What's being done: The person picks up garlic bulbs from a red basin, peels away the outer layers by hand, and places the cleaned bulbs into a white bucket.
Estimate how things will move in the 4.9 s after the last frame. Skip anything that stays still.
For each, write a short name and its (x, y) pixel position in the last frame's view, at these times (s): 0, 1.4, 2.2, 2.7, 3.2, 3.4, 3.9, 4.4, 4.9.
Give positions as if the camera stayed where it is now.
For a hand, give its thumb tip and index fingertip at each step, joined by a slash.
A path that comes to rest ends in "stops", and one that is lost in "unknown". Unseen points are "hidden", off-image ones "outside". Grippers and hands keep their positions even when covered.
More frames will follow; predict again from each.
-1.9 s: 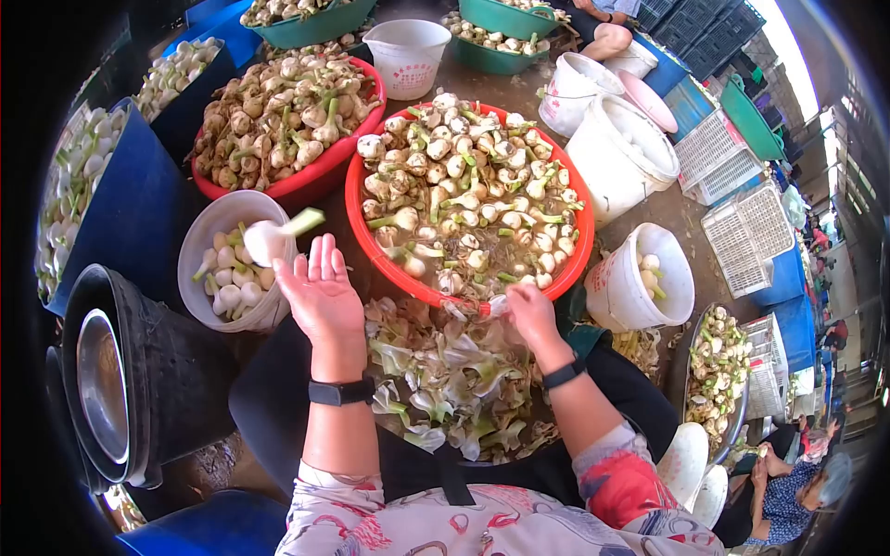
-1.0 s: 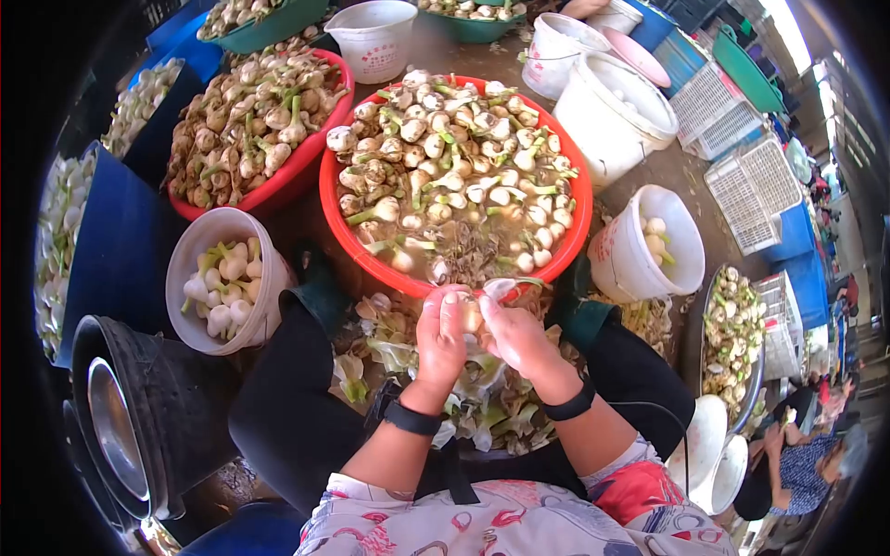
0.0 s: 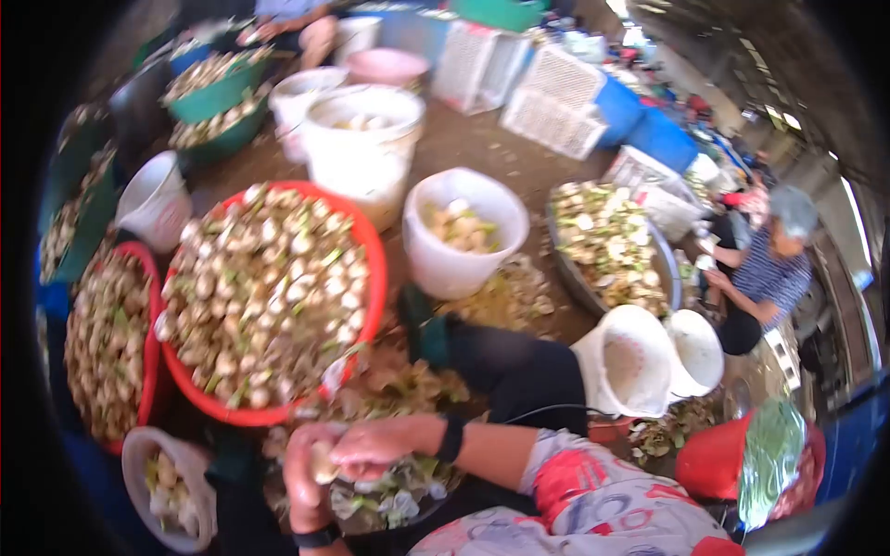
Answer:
garlic bulb with green stem: (323, 461) (322, 445) (304, 438) (298, 427) (274, 430) (283, 429) (297, 421) (310, 413) (160, 485)
left hand: (300, 445)/(330, 444) (342, 448)/(317, 422) (307, 448)/(300, 412) (305, 434)/(285, 410) (253, 441)/(275, 414) (266, 447)/(283, 419) (277, 433)/(291, 414) (294, 423)/(316, 410) (180, 493)/(187, 455)
right hand: (334, 456)/(362, 477) (339, 418)/(339, 416) (335, 427)/(341, 429) (322, 437)/(335, 433) (355, 420)/(366, 417) (313, 438)/(321, 438) (307, 431)/(296, 412) (311, 424)/(301, 396) (320, 394)/(314, 390)

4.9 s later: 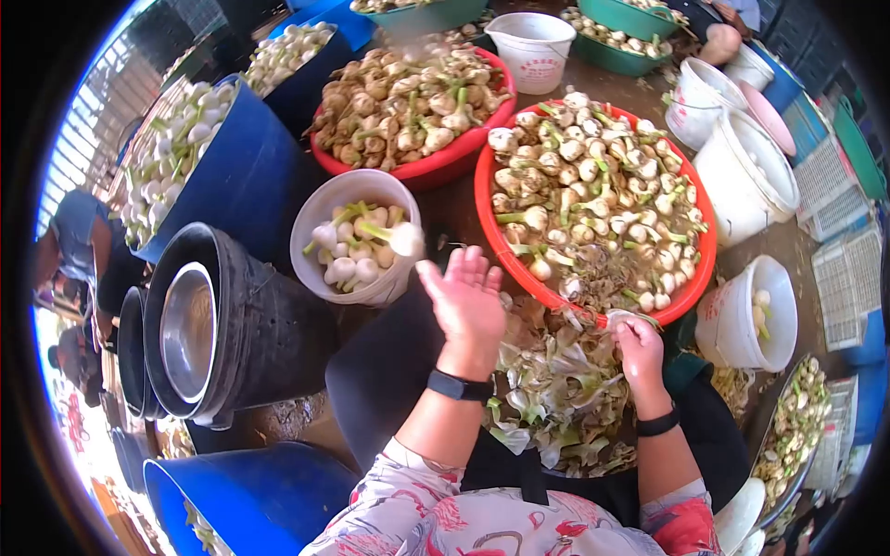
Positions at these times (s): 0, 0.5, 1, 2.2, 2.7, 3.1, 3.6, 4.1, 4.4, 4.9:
garlic bulb with green stem: hidden hidden (594, 272) (614, 333) (594, 349) (600, 350) (584, 344) (593, 366) (587, 357) (592, 366)
left hand: (420, 265)/(473, 251) (555, 299)/(567, 299) (569, 293)/(569, 289) (606, 359)/(615, 307) (575, 328)/(594, 326) (588, 326)/(596, 330) (572, 317)/(588, 322) (594, 335)/(601, 347) (582, 320)/(603, 343) (593, 337)/(604, 347)
right hand: (619, 327)/(615, 319) (575, 286)/(588, 265) (603, 289)/(622, 263) (632, 338)/(617, 345) (618, 362)/(616, 373) (609, 360)/(616, 360) (606, 383)/(610, 377) (604, 379)/(607, 384) (621, 373)/(618, 374) (621, 359)/(619, 354)

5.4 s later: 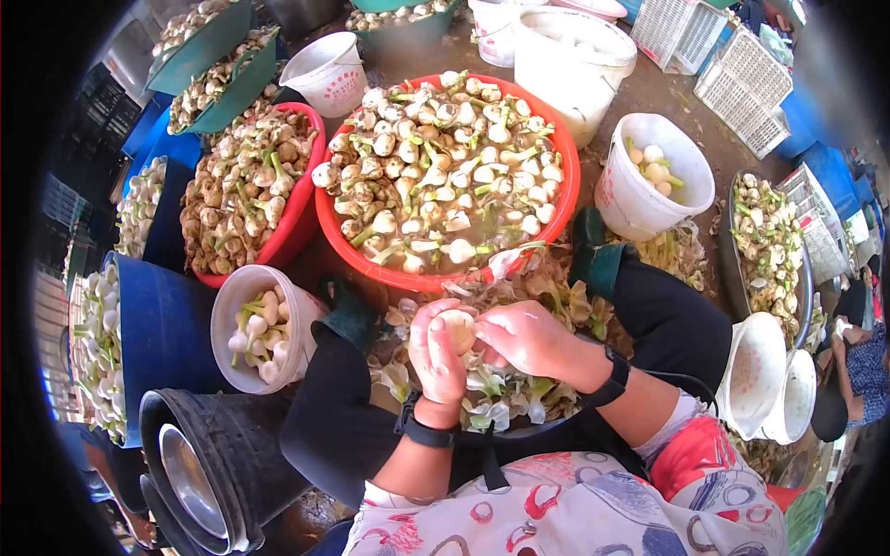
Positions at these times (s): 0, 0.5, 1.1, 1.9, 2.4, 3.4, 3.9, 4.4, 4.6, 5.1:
garlic bulb with green stem: (455, 331) (427, 324) (442, 330) (432, 327) (398, 322) (474, 316) (494, 322) (480, 314) (490, 321) (488, 314)
left hand: (438, 319)/(453, 303) (394, 304)/(426, 300) (412, 309)/(442, 302) (400, 310)/(432, 301) (370, 304)/(391, 297) (464, 325)/(470, 294) (493, 321)/(499, 302) (478, 336)/(481, 299) (490, 329)/(490, 297) (485, 321)/(490, 295)
right hand: (479, 330)/(485, 343) (477, 332)/(484, 339) (464, 331)/(475, 340) (457, 325)/(464, 338) (499, 343)/(517, 344) (507, 312)/(516, 309) (518, 320)/(524, 343) (536, 305)/(551, 311) (515, 335)/(518, 340) (516, 328)/(518, 340)

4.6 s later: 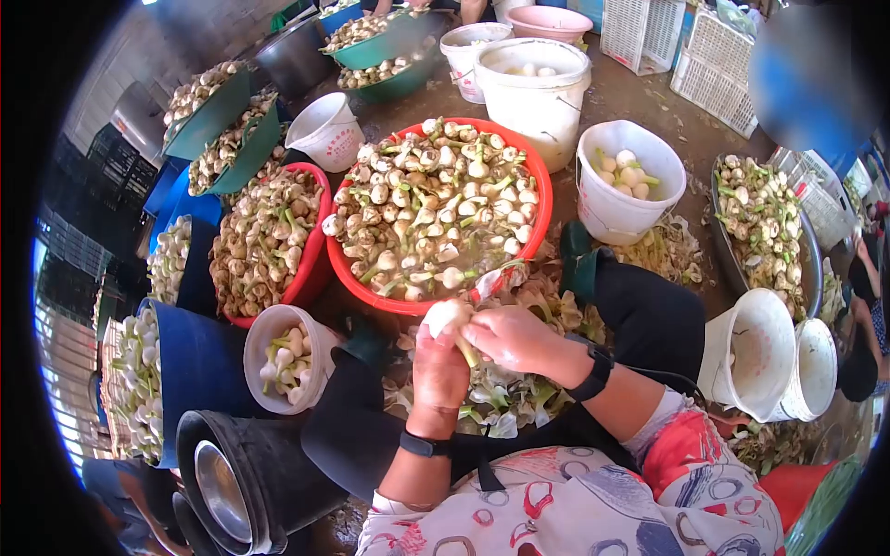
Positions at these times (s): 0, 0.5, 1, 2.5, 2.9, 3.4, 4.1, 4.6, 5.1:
garlic bulb with green stem: (448, 321) (447, 316) (443, 333) (402, 249) (389, 271) (424, 288) (430, 288) (435, 288) (397, 298)
left hand: (445, 326)/(448, 303) (444, 321)/(450, 302) (428, 336)/(441, 315) (400, 243)/(409, 243) (366, 275)/(394, 260) (393, 263)/(416, 266) (493, 301)/(489, 289) (418, 259)/(470, 267) (384, 279)/(415, 280)
right hand: (466, 330)/(477, 337) (468, 324)/(476, 336) (469, 339)/(481, 334) (420, 250)/(432, 244) (443, 262)/(448, 261) (436, 271)/(438, 275) (467, 294)/(474, 292) (500, 250)/(498, 241) (410, 301)/(404, 287)

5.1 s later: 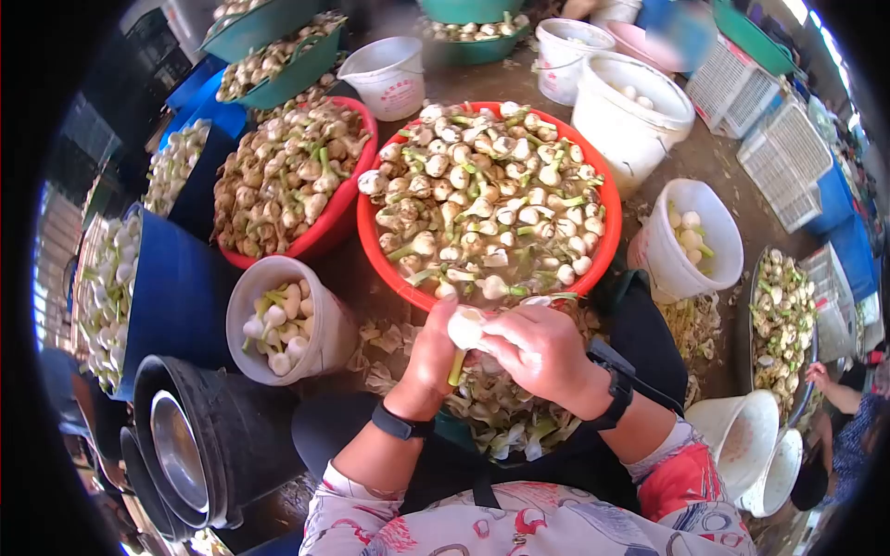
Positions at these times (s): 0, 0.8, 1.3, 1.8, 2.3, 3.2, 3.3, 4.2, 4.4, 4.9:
peeled white garlic bulb: hidden (253, 330) (253, 330) (257, 302) (404, 253) (677, 187) (704, 206) hidden hidden hidden
garlic bulb with curved stem: hidden hidden hidden hidden hidden hidden hidden (506, 222) (515, 253) (474, 247)
left hand: (450, 293)/(490, 307) (454, 304)/(472, 299) (245, 306)/(242, 303) (242, 302)/(247, 302) (361, 259)/(368, 256) (411, 248)/(419, 250) (423, 251)/(434, 255) (491, 209)/(506, 211) (510, 240)/(519, 240) (444, 219)/(492, 232)
right hand: (489, 342)/(488, 324) (489, 324)/(472, 314) (479, 377)/(478, 367) (470, 355)/(470, 359) (476, 273)/(474, 265) (684, 186)/(668, 179) (680, 197)/(660, 198) (536, 223)/(529, 213) (543, 256)/(541, 254) (556, 289)/(568, 290)

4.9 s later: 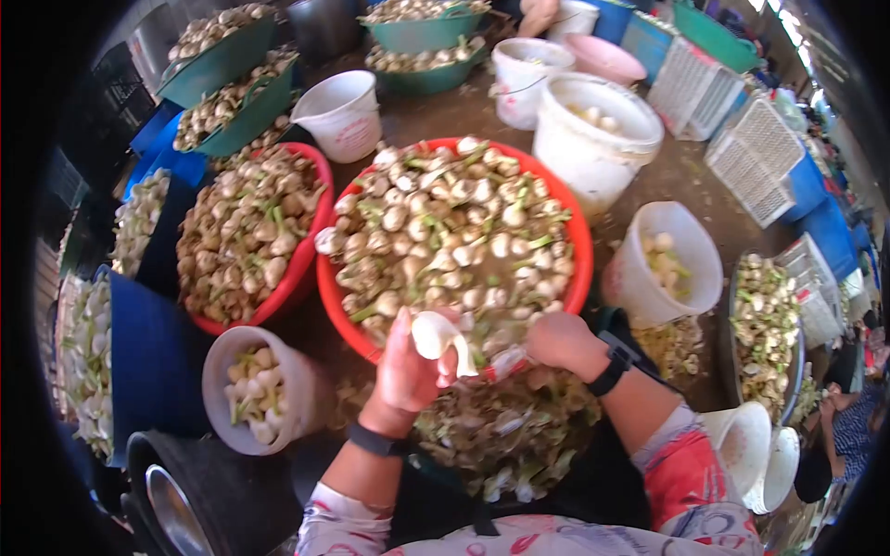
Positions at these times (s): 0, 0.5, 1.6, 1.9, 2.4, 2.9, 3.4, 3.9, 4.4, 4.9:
garlic bulb with curved stem: (435, 335) (468, 347) (478, 370) (462, 355) (448, 375) (424, 409) (286, 380) hidden hidden hidden
large garlic bulb: hidden hidden hidden hidden hidden hidden hidden hidden (400, 301) (419, 359)
left hand: (399, 309)/(453, 315) (443, 334)/(447, 322) (460, 346)/(481, 334) (442, 337)/(462, 317) (439, 384)/(457, 359) (394, 401)/(433, 382) (280, 368)/(309, 350) (346, 337)/(356, 331) (384, 330)/(385, 315) (411, 355)/(418, 337)
right hand: (528, 348)/(541, 345) (494, 357)/(496, 345) (494, 362)/(504, 370) (508, 359)/(521, 363) (471, 390)/(459, 385) (487, 341)/(486, 346) (465, 379)/(458, 378) (385, 319)/(383, 316) (407, 286)/(396, 295) (449, 364)/(465, 366)

